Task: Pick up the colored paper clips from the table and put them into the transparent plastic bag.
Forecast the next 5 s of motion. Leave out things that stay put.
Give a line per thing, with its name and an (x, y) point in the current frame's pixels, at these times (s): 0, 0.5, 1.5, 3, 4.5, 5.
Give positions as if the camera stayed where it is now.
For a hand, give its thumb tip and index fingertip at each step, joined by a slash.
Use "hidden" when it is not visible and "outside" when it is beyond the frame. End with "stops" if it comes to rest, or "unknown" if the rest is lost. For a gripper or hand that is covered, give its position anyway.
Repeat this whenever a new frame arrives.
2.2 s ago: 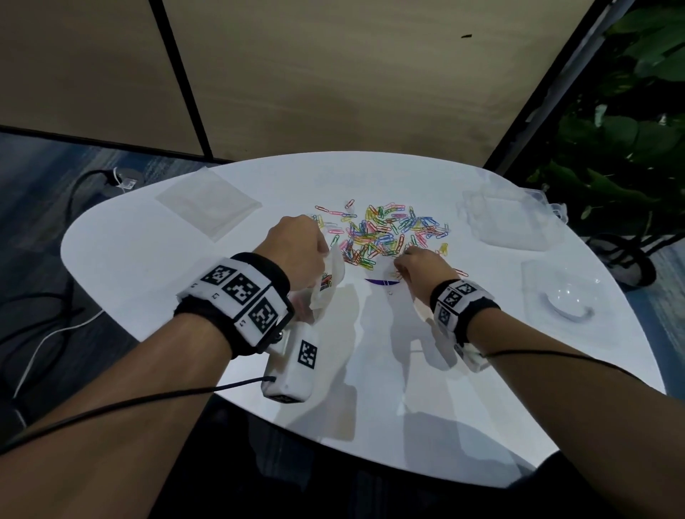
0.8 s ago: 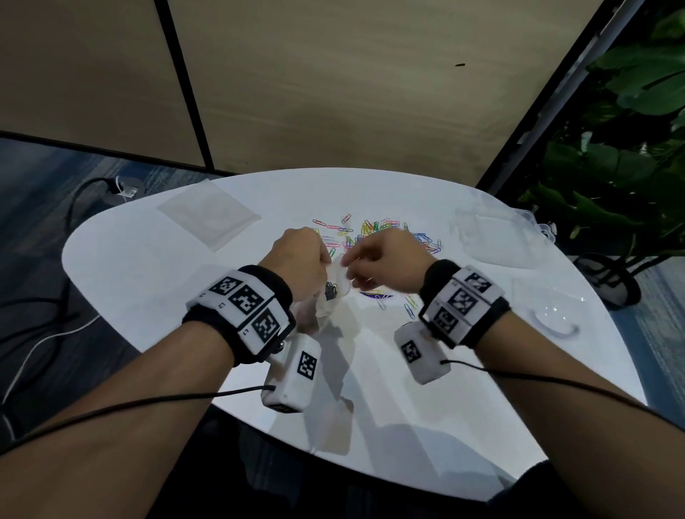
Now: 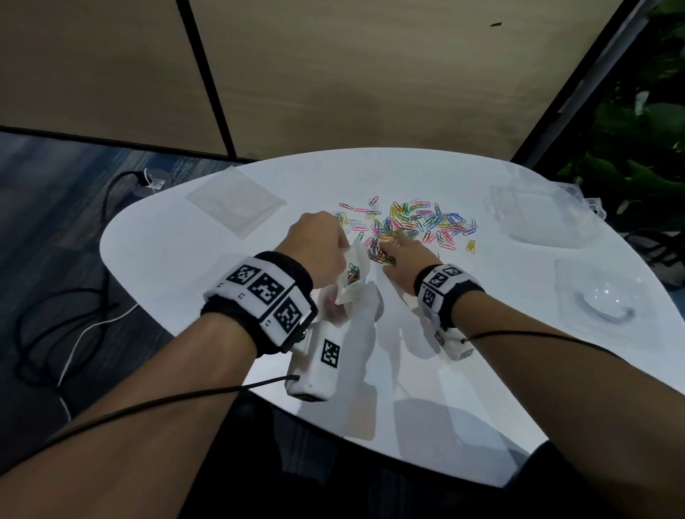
small transparent plastic bag: (351, 276) (348, 278) (350, 279) (308, 273) stops
left hand: (330, 249)/(347, 248) (328, 250)/(343, 247) (339, 246)/(352, 247) (288, 238)/(309, 240) (275, 243)/(297, 239) (283, 244)/(306, 239)
right hand: (388, 263)/(383, 243) (418, 254)/(418, 257) (366, 253)/(350, 255) (389, 237)/(388, 239) (393, 277)/(381, 263) (392, 224)/(389, 224)

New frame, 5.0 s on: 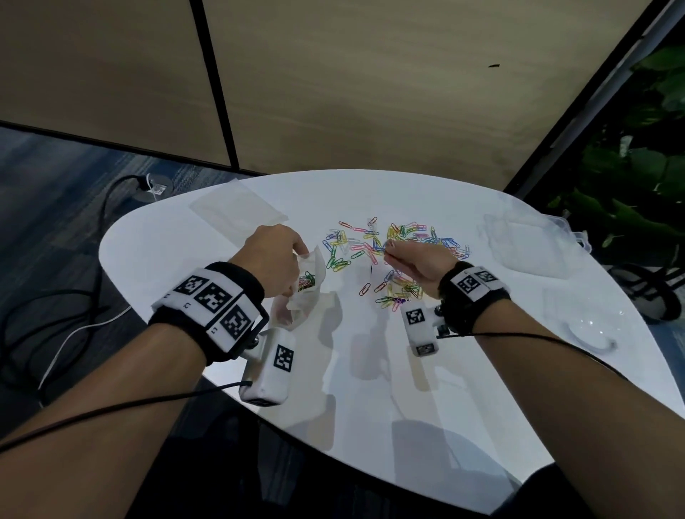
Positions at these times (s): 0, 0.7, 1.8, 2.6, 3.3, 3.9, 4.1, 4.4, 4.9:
small transparent plastic bag: (304, 288) (308, 284) (304, 288) (307, 288) (302, 304) (294, 282) (288, 282) stops
colored paper clips: (391, 251) (308, 229) (384, 246) stops
left hand: (285, 260)/(307, 256) (287, 267)/(308, 260) (287, 264)/(304, 257) (290, 263)/(308, 256) (299, 259)/(315, 258) (272, 261)/(288, 249) (263, 259)/(282, 256) (262, 256)/(277, 245) (264, 258)/(279, 249)
right hand: (390, 247)/(388, 246) (319, 228)/(313, 221) (386, 296)/(409, 266) (396, 258)/(397, 260) (323, 275)/(309, 272) (403, 314)/(418, 282) (382, 304)/(386, 277) (343, 279)/(343, 252) (358, 271)/(355, 276)

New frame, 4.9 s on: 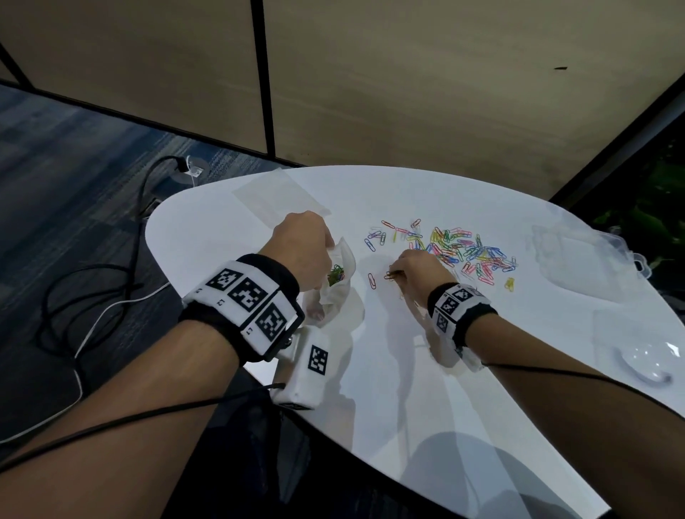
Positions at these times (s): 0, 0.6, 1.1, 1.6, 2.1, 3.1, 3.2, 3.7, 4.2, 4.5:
small transparent plastic bag: (334, 282) (349, 276) (338, 277) (332, 278) (336, 281) (357, 287) (357, 291) (337, 287) (337, 287) (343, 287)
colored paper clips: (455, 249) (371, 233) (465, 252) stops
left hand: (316, 253)/(330, 245) (332, 250)/(347, 245) (320, 246)/(338, 244) (314, 243)/(336, 243) (324, 244)/(343, 247) (342, 259)/(356, 259) (343, 259)/(358, 260) (316, 261)/(329, 249) (316, 257)/(331, 248) (321, 256)/(337, 253)
right hand: (400, 273)/(396, 278) (381, 234)/(377, 227) (374, 225)/(366, 223) (373, 233)/(380, 220) (397, 272)/(392, 277) (372, 272)/(361, 261) (367, 274)/(363, 271) (392, 268)/(380, 253) (416, 291)/(407, 280) (432, 278)/(431, 285)

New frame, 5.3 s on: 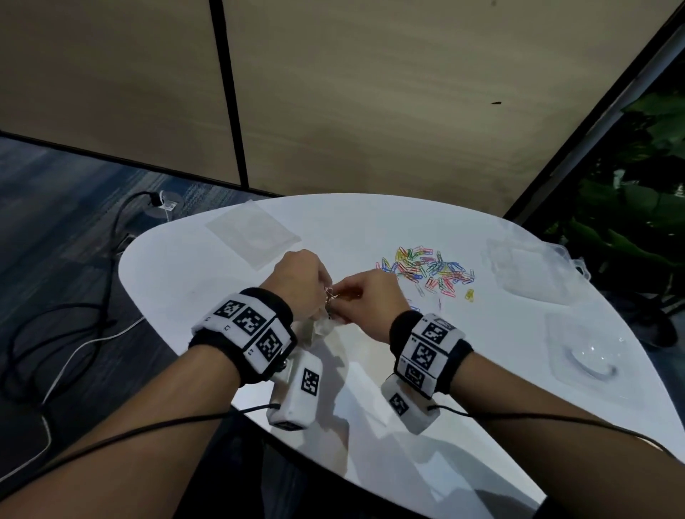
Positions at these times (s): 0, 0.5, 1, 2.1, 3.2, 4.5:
small transparent plastic bag: (322, 319) (328, 312) (325, 309) (360, 296) (364, 303) (365, 313)
colored paper clips: (426, 270) (426, 270) (426, 270) (382, 260) (416, 267) (416, 267)
left hand: (316, 281)/(330, 288) (312, 284)/(326, 282) (307, 282)/(320, 279) (340, 283)/(353, 277) (348, 276)/(363, 274) (365, 275)/(376, 274)
right hand: (333, 303)/(326, 302) (393, 304)/(409, 283) (377, 306)/(401, 283) (385, 264)/(378, 264) (455, 278)/(464, 268) (377, 298)/(371, 292)

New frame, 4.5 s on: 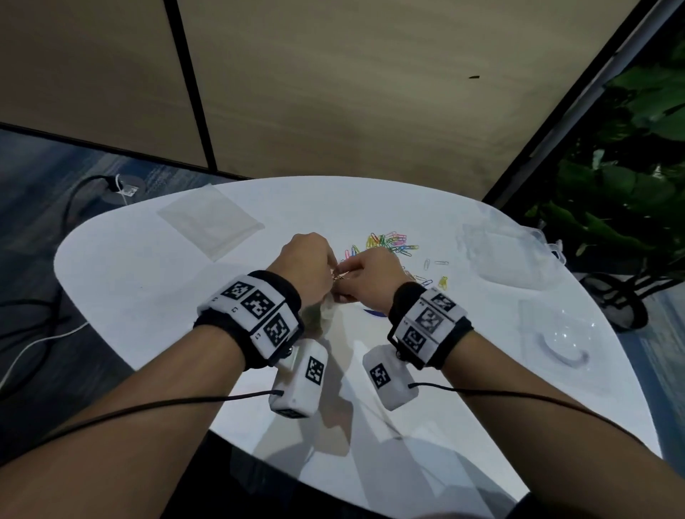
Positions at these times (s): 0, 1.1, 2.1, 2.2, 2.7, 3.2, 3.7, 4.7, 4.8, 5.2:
small transparent plastic bag: (324, 307) (323, 300) (320, 302) (317, 301) (312, 305) (295, 292) (294, 285) stops
colored paper clips: (387, 249) (387, 249) (333, 276) (325, 273) (358, 273) stops
left hand: (323, 266)/(337, 264) (306, 270)/(324, 265) (308, 267)/(316, 263) (306, 269)/(316, 265) (305, 267)/(322, 266) (277, 252)/(294, 254) (277, 245)/(294, 249) (274, 252)/(292, 250) stops
right hand: (339, 291)/(332, 285) (394, 267)/(385, 241) (338, 278)/(334, 274) (333, 280)/(328, 274) (329, 284)/(316, 289) (383, 232)/(390, 221) (367, 257)/(369, 257) (332, 236)/(320, 233) (382, 239)/(371, 234) (380, 271)/(398, 260)

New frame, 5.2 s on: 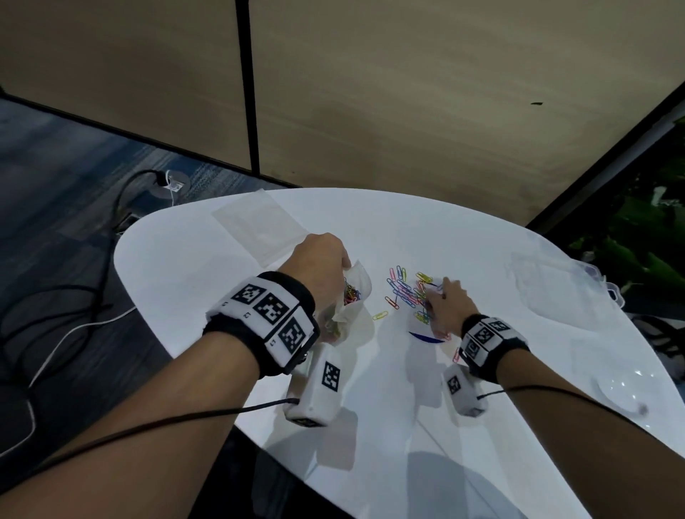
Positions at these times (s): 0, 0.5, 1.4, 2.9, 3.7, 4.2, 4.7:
small transparent plastic bag: (349, 300) (352, 301) (350, 320) (352, 303) (352, 297) stops
colored paper clips: (412, 294) (412, 294) hidden (390, 316) (420, 322) (425, 311) (429, 303)
left hand: (333, 269)/(347, 265) (340, 271)/(351, 264) (353, 277)/(365, 277) (335, 270)/(351, 266) (337, 267)/(348, 263) (328, 270)/(338, 264) (331, 278)/(343, 266)
right hand: (427, 293)/(444, 283) (433, 301)/(428, 301) (364, 298)/(360, 296) (413, 312)/(406, 319) (378, 265)/(365, 262) (376, 293)/(385, 273) (432, 343)/(420, 321)

